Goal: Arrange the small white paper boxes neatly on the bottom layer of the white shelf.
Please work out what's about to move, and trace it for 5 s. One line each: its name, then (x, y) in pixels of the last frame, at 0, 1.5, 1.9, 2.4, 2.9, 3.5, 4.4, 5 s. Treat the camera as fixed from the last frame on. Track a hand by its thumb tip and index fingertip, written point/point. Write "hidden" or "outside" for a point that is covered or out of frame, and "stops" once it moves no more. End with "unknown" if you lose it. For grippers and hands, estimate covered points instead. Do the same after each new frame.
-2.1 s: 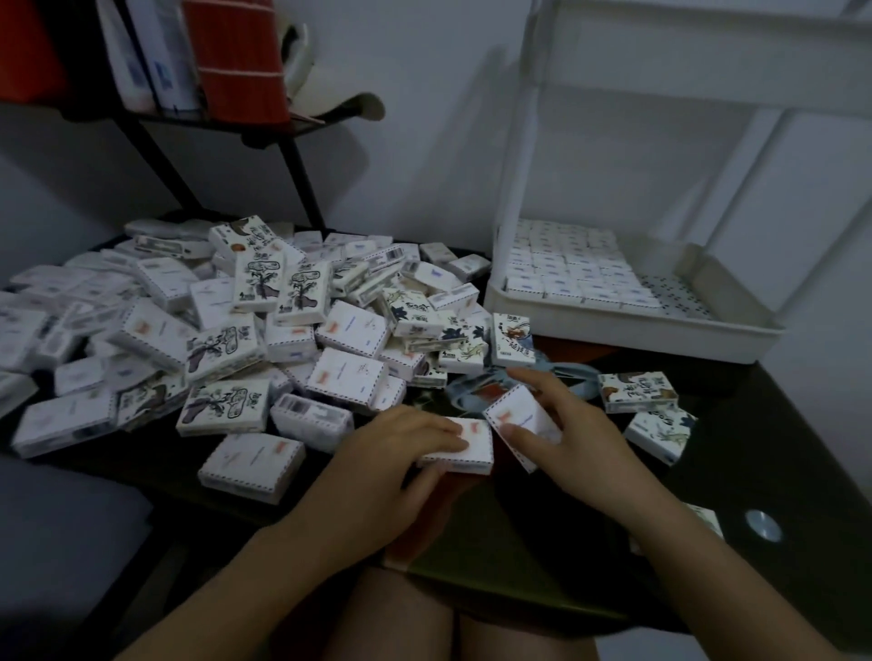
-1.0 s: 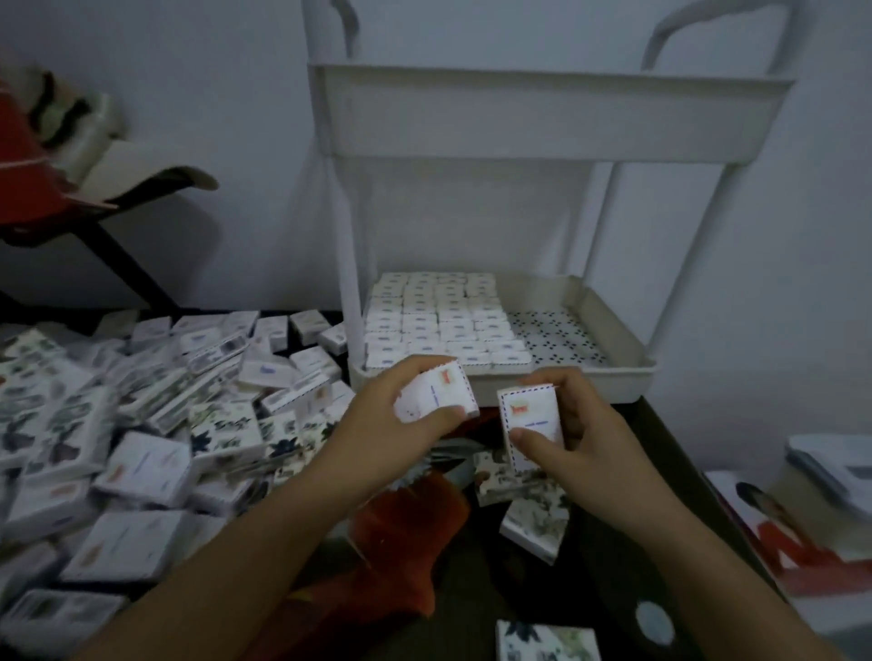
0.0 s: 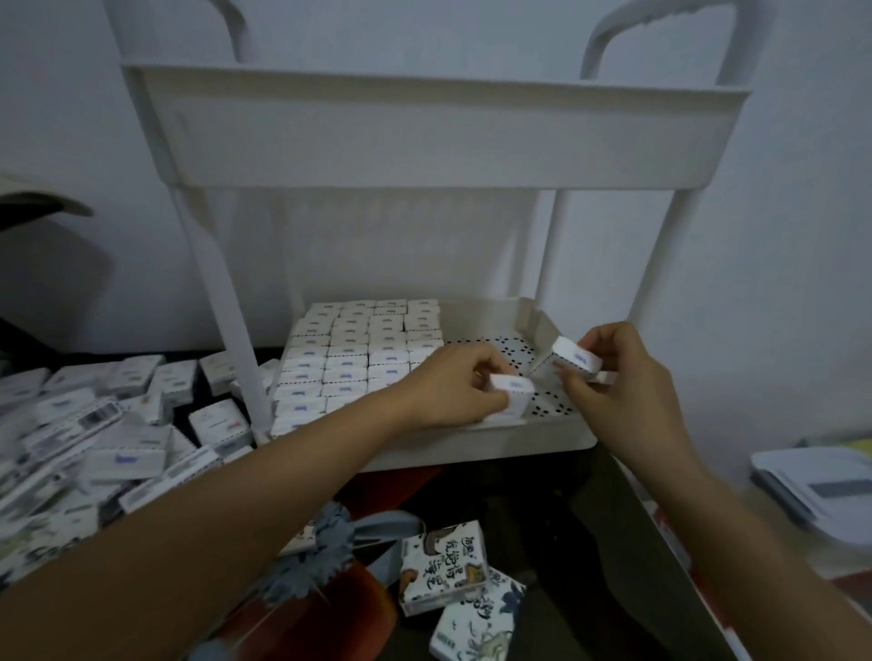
small white box with dashed border: (510, 395) (494, 408) stops
small white box with dashed border: (567, 361) (486, 391) stops
small white box with dashed border: hidden hidden hidden (200, 649) outside outside (426, 349) (487, 342)
small white box with dashed border: hidden hidden hidden hidden hidden (226, 634) (503, 401) (537, 356)
small white box with dashed border: hidden hidden hidden (360, 458) (386, 492) stops
left hand: (505, 397)/(511, 380) outside outside/(19, 570) outside/(204, 547) outside outside/(100, 615) (406, 344)/(435, 313) (482, 345)/(487, 288)
right hand: (560, 366)/(583, 347) outside (22, 620)/(39, 517) (229, 624)/(266, 500) outside/(118, 633) (187, 657)/(244, 551) (471, 404)/(494, 356) (540, 338)/(537, 313)

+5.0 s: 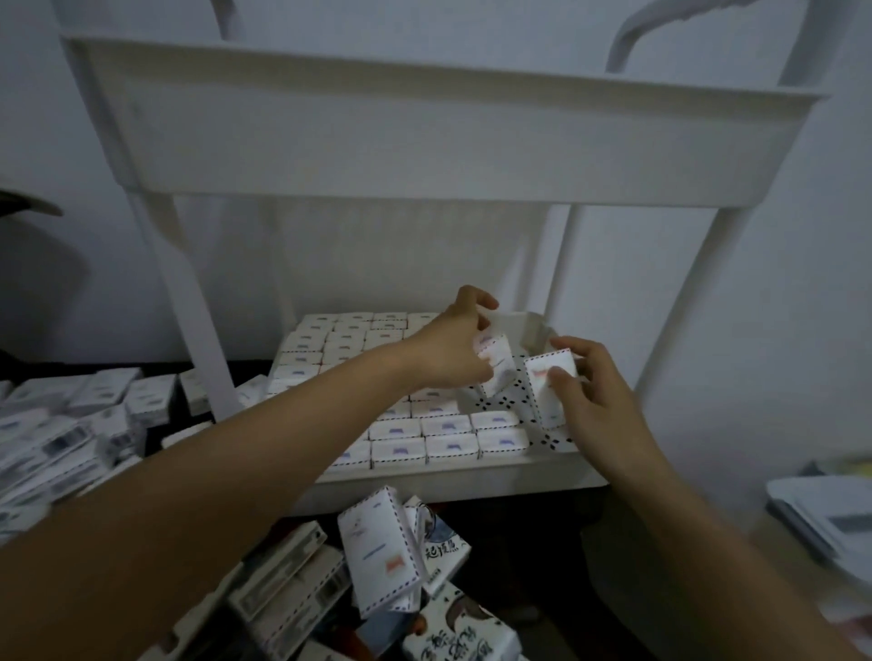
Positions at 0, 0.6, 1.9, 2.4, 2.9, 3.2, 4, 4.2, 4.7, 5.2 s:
small white box with dashed border: (495, 365) (479, 406) stops
small white box with dashed border: (552, 386) (498, 361) (475, 388) stops
small white box with dashed border: (380, 548) (380, 548) (273, 516) (272, 521) (431, 338) (487, 338) (478, 358) (476, 363) (470, 375) (470, 375)
small white box with dashed border: (410, 552) (410, 552) (390, 551) (401, 543) (529, 409) (540, 380) (473, 355) (470, 357) (464, 362) (464, 362)
small white box with dashed border: (302, 602) (302, 602) (302, 602) (302, 602) (302, 602) (302, 602) (302, 602) (302, 602) (302, 602) (282, 620)
left hand: (489, 369)/(495, 306) (491, 405)/(487, 384) (278, 511)/(303, 450) (246, 525)/(287, 464) (425, 331)/(413, 312) (481, 340)/(474, 316) (448, 369)/(473, 360) (421, 370)/(447, 369) (311, 433)/(361, 436) (79, 642)/(127, 636)
right hand: (554, 364)/(551, 336) (503, 363)/(499, 340) (368, 582)/(374, 484) (393, 541)/(393, 494) (527, 376)/(523, 383) (542, 363)/(545, 336) (450, 330)/(469, 346) (456, 328)/(469, 345) (472, 324)/(481, 314) (218, 617)/(327, 583)

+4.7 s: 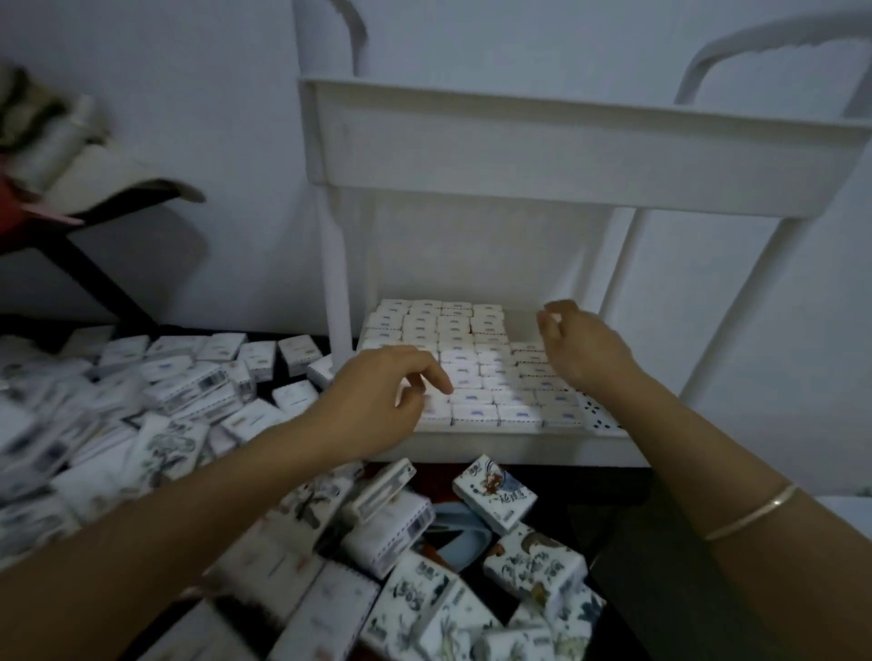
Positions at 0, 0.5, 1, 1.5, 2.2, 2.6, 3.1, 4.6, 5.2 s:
small white box with dashed border: (390, 532) (378, 536) (418, 523) (465, 517) (579, 375) (563, 315) (525, 346) hidden hidden
small white box with dashed border: (327, 613) (327, 613) (327, 613) (333, 613) (453, 411) (493, 310) (528, 288) hidden hidden
small white box with dashed border: (266, 570) (266, 570) (266, 570) (266, 570) (266, 570) (266, 570) (266, 570) (266, 570) (268, 624)
small white box with dashed border: (279, 573) (279, 573) (306, 551) (283, 577) (283, 577) (283, 577) (283, 577) (283, 577) (335, 533)
left hand: (411, 387)/(454, 391) (258, 511)/(297, 508) (302, 610)/(319, 578) outside/(378, 549) (452, 385)/(483, 380) (532, 318)/(498, 303) (534, 264)/(515, 290) (336, 448)/(357, 455) (217, 644)/(211, 584)
right hand: (542, 311)/(547, 305) (345, 515)/(415, 510) (407, 524)/(407, 480) (467, 511)/(466, 474) (587, 372)/(599, 341) (569, 305)/(570, 275) (541, 335)/(526, 325) (386, 424)/(358, 419) (258, 599)/(233, 512)

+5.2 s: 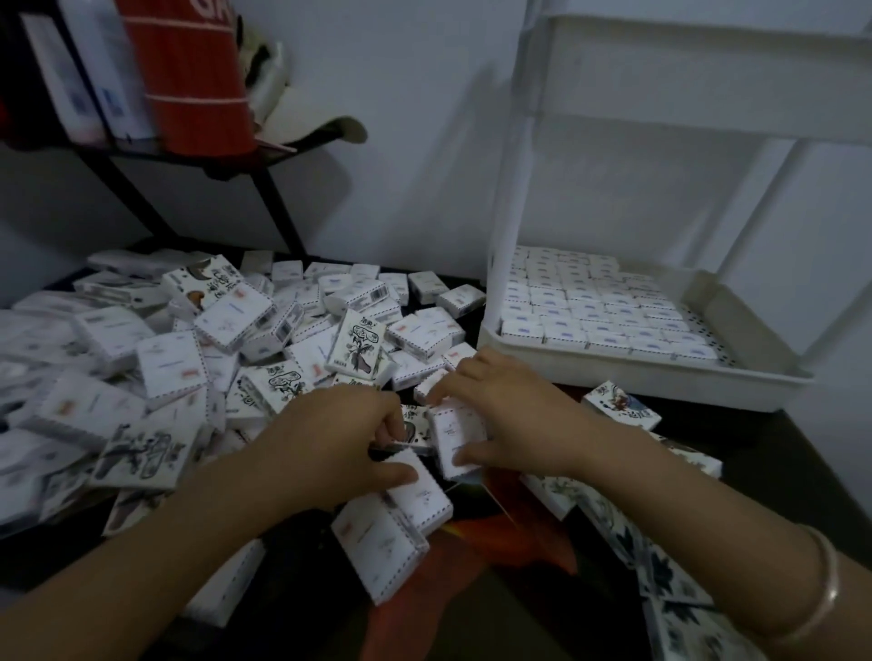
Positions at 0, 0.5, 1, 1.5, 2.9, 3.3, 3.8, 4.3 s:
small white box with dashed border: (416, 492) (424, 494) (517, 436) (626, 317) (644, 243) (637, 257) (649, 262) hidden
small white box with dashed border: (458, 438) (523, 408) (603, 389) (672, 312) (620, 283) (621, 282) hidden hidden
left hand: (423, 474)/(411, 435) (426, 499)/(443, 439) (528, 433)/(548, 386) (642, 280)/(635, 295) (651, 239)/(652, 209) (640, 263)/(646, 250) (619, 254)/(641, 256) (405, 398)/(430, 405)
right hand: (444, 452)/(421, 388) (503, 406)/(518, 383) (624, 367)/(598, 337) (709, 301)/(697, 267) (633, 272)/(629, 276) (650, 271)/(636, 280) (679, 255)/(666, 269) (484, 367)/(470, 368)

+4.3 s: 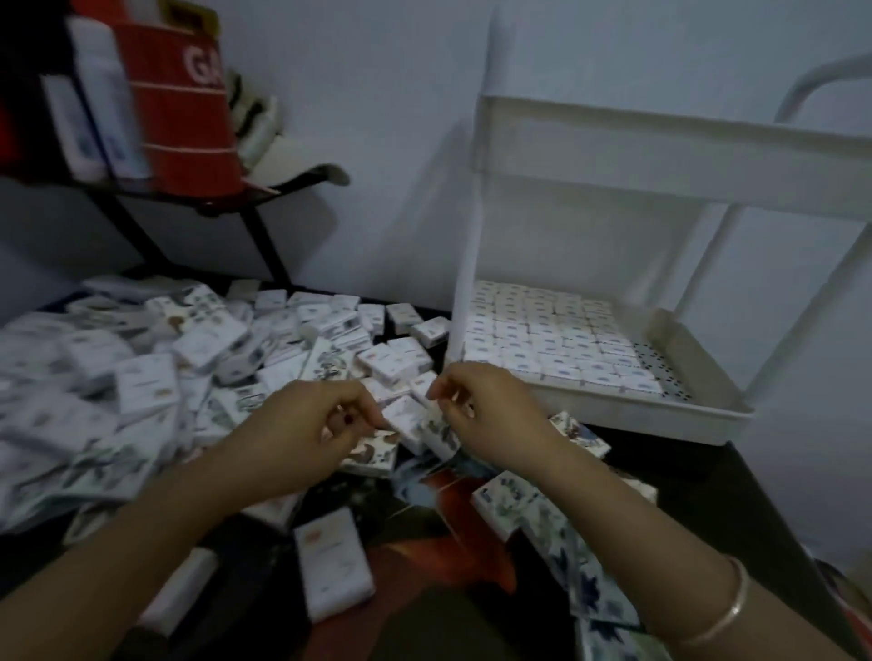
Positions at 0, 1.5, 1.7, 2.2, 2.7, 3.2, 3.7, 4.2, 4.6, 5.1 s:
small white box with dashed border: (334, 563) (526, 400) (585, 308) (583, 261) (602, 284) (603, 292) (601, 306) (606, 295) hidden hidden
small white box with dashed border: (407, 421) (624, 367) (668, 335) (626, 306) (621, 327) (624, 328) (622, 332) (628, 321) (676, 338) (687, 385)
left hand: (363, 419)/(385, 427) (524, 379)/(548, 359) (584, 299)/(588, 272) (577, 259)/(580, 242) (599, 280)/(606, 265) (595, 292)/(604, 279) (592, 295)/(607, 293) (599, 312)/(594, 291) (659, 396)/(666, 352) (628, 432)/(661, 373)
right hand: (441, 393)/(428, 393) (652, 332)/(617, 344) (676, 300)/(656, 317) (630, 281)/(616, 291) (626, 304)/(610, 311) (626, 310)/(615, 315) (628, 312)/(613, 322) (662, 292)/(647, 301) (682, 318)/(694, 306) (687, 349)/(697, 361)

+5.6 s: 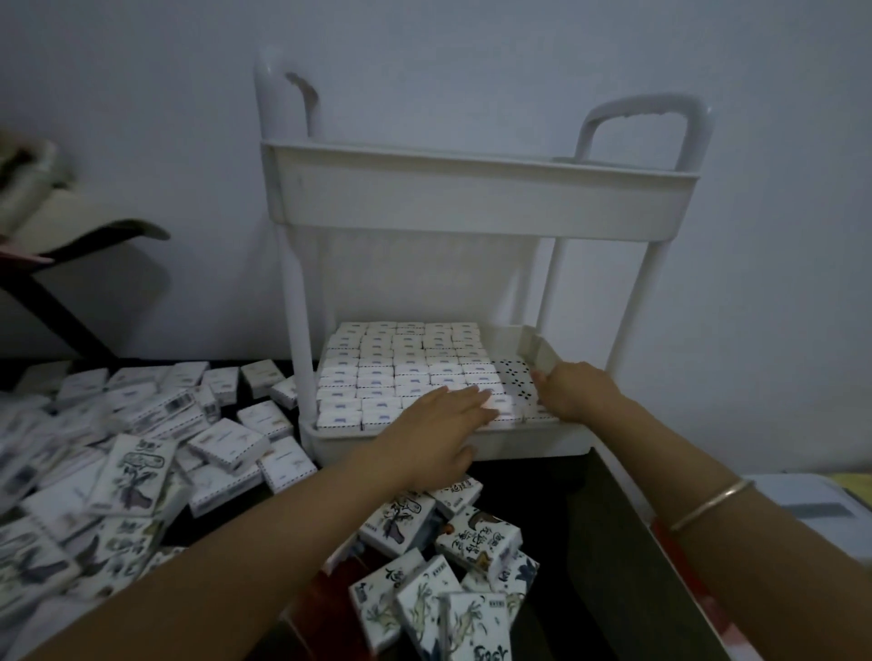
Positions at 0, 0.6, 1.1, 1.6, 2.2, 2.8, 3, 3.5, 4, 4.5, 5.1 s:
small white box with dashed border: (264, 420) (264, 420) (264, 420) (256, 440) (399, 402) (510, 352) (526, 357) (537, 395) (532, 405) hidden hidden
small white box with dashed border: (287, 465) (287, 465) (283, 491) (306, 472) (470, 420) (555, 406) (566, 401) (575, 392) (553, 346) (527, 381) hidden
left hand: (475, 442)/(501, 397) (259, 476)/(289, 465) (194, 441)/(259, 388) (245, 467)/(260, 408) (388, 408)/(413, 375) (504, 335)/(515, 310) (521, 341)/(540, 333) (542, 398)/(555, 390) (539, 399)/(546, 387) (510, 395)/(529, 395) (319, 450)/(345, 447)
right hand: (532, 364)/(550, 384) (361, 425)/(345, 421) (276, 488)/(286, 484) (279, 495)/(317, 463) (466, 421)/(455, 385) (577, 397)/(551, 378) (588, 391)/(565, 376) (591, 388)/(588, 378) (552, 338)/(555, 315) (517, 381)/(519, 372) (476, 384)/(454, 364)

